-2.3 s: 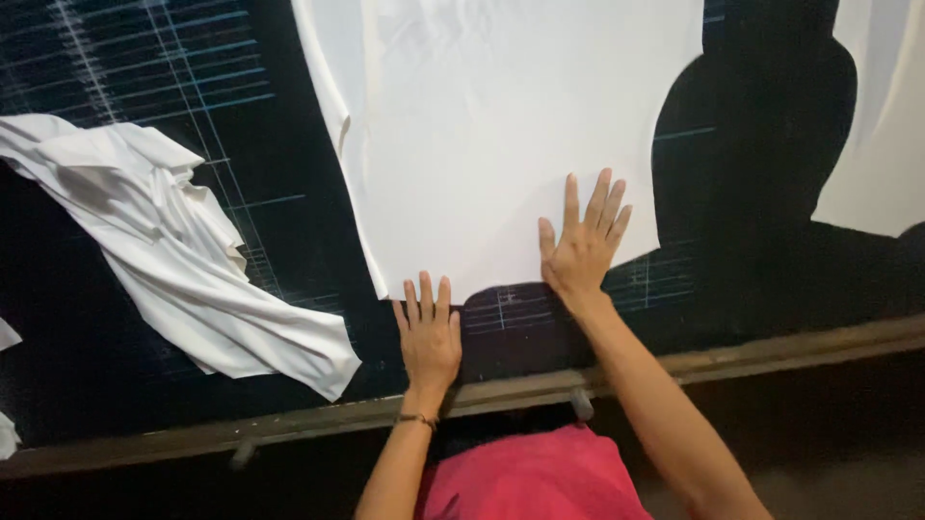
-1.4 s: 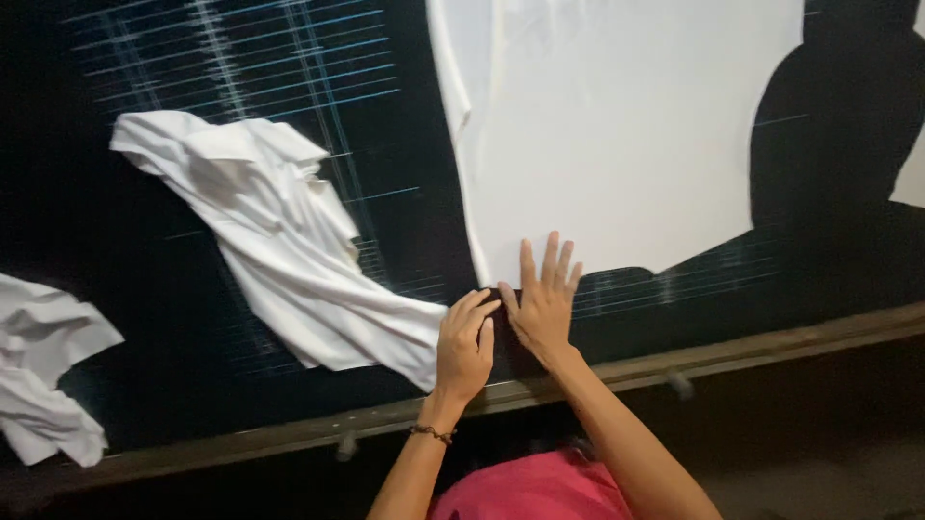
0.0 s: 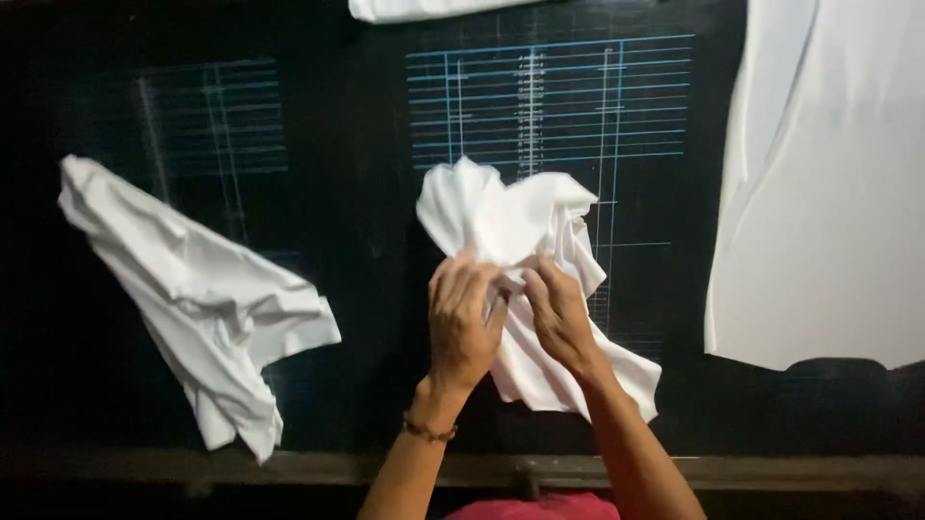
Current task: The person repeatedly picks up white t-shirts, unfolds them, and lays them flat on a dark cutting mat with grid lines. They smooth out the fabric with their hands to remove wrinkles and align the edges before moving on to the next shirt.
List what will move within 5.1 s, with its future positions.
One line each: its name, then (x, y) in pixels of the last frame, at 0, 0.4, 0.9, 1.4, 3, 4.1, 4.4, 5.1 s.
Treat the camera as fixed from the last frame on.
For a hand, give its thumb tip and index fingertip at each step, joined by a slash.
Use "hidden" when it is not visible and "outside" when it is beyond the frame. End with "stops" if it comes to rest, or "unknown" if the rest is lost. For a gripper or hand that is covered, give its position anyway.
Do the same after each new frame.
white t-shirt panel: (523, 267) (581, 326) (590, 323) (664, 379) (729, 249) (649, 92) (671, 84) (714, 42)
left hand: (502, 287)/(505, 261) (529, 284)/(516, 305) (478, 230)/(463, 230) (569, 275)/(600, 259) (290, 125)/(301, 86) outside outside (503, 26)/outside
right hand: (519, 267)/(513, 277) (593, 317)/(592, 341) (640, 376)/(644, 363) (629, 344)/(649, 236) outside unknown

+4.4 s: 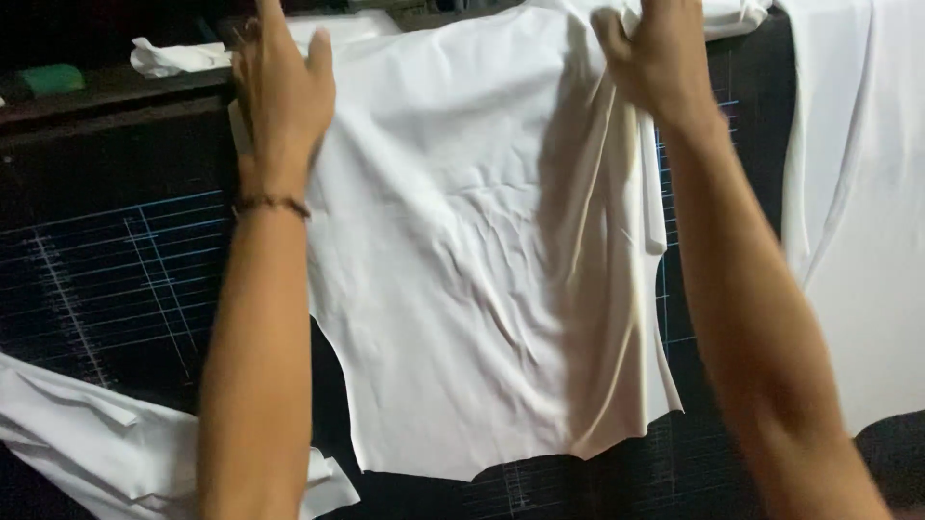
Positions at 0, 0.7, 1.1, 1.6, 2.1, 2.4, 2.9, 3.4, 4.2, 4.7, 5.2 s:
white t-shirt panel: (484, 246) (490, 213) (495, 233) (491, 256) (496, 241) (503, 244) (497, 261) (506, 276) (502, 306) (511, 311) (507, 313)
left hand: (321, 33)/outside (343, 204)/(322, 183) (308, 150)/(291, 149) (253, 157)/(253, 160) (353, 293)/(343, 289) (395, 387)/(372, 380) (379, 386)/(369, 385) (402, 381)/(379, 380) (457, 430)/(430, 410) (457, 446)/(432, 426) (460, 454)/(434, 434)

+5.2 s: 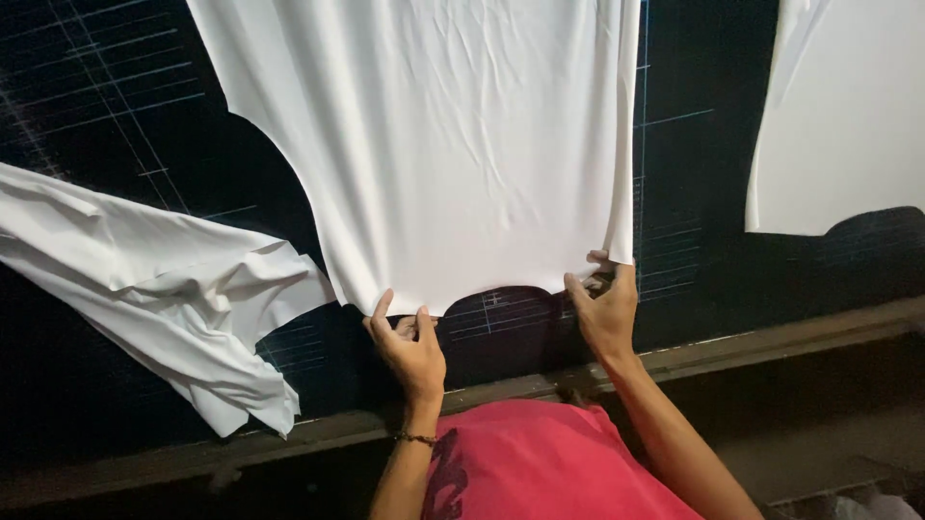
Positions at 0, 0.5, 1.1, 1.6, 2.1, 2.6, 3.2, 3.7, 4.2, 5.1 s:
left hand: (418, 311)/(389, 292) (412, 306)/(396, 294) (397, 311)/(394, 303) (419, 282)/(416, 284) (475, 284)/(466, 240) (549, 255)/(559, 214) (429, 203)/(405, 155) (416, 201)/(398, 155) (398, 207)/(394, 165) (435, 338)/(425, 303)
right hand: (568, 278)/(598, 258) (568, 272)/(588, 264) (590, 267)/(596, 265) (580, 251)/(589, 245) (484, 263)/(482, 217) (564, 213)/(602, 171) (453, 177)/(444, 120) (443, 265)/(433, 215) (558, 224)/(586, 180) (468, 245)/(472, 195)

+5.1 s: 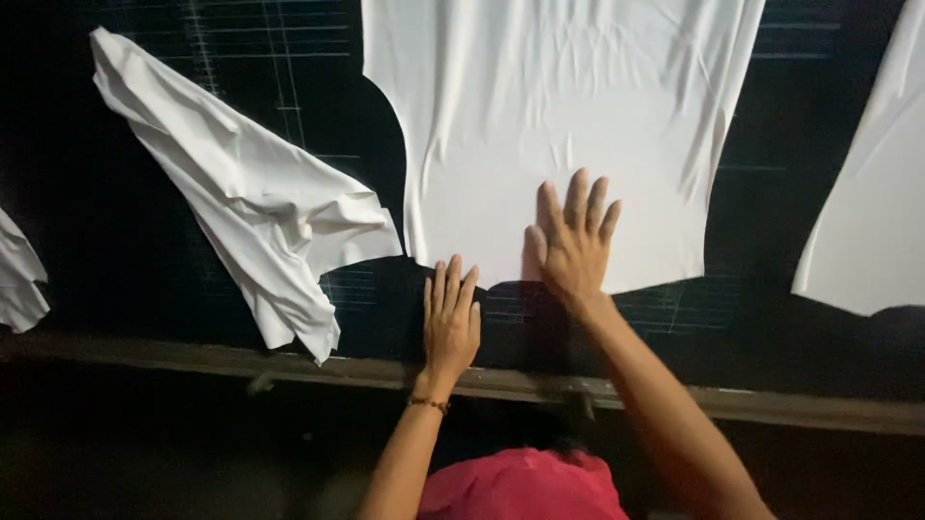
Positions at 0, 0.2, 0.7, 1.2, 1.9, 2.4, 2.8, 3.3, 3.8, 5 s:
white t-shirt panel: (253, 202) (253, 202) (339, 199) (357, 227) (328, 301) (359, 200) (295, 187) (172, 151) (153, 151) (212, 205)
left hand: (476, 299)/(476, 266) (459, 298)/(471, 283) (344, 244)/(355, 232) (304, 212)/(300, 213) (205, 198)/(226, 207) (83, 198)/(91, 180) outside outside outside (22, 190)/outside
right hand: (528, 224)/(544, 179) (495, 244)/(507, 202) (411, 239)/(400, 213) (408, 227)/(399, 201) (399, 262)/(397, 241) (580, 165)/(565, 165) (708, 154)/(703, 98) (233, 288)/(260, 224) (301, 239)/(303, 241) (275, 307)/(311, 236)

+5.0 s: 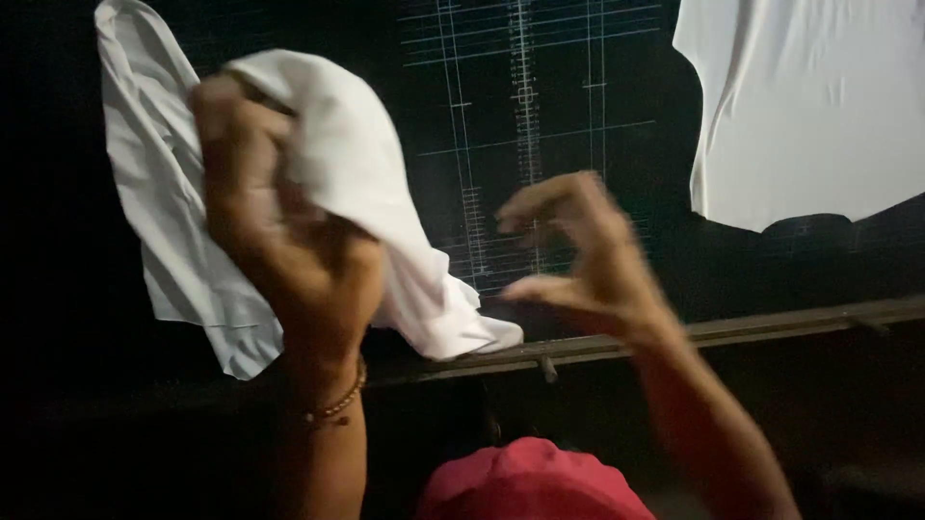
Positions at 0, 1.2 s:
white t-shirt panel: (369, 195) (520, 198)
left hand: (338, 171)/(298, 175) (144, 136)/(141, 111)
right hand: (513, 290)/(522, 212) (884, 139)/outside

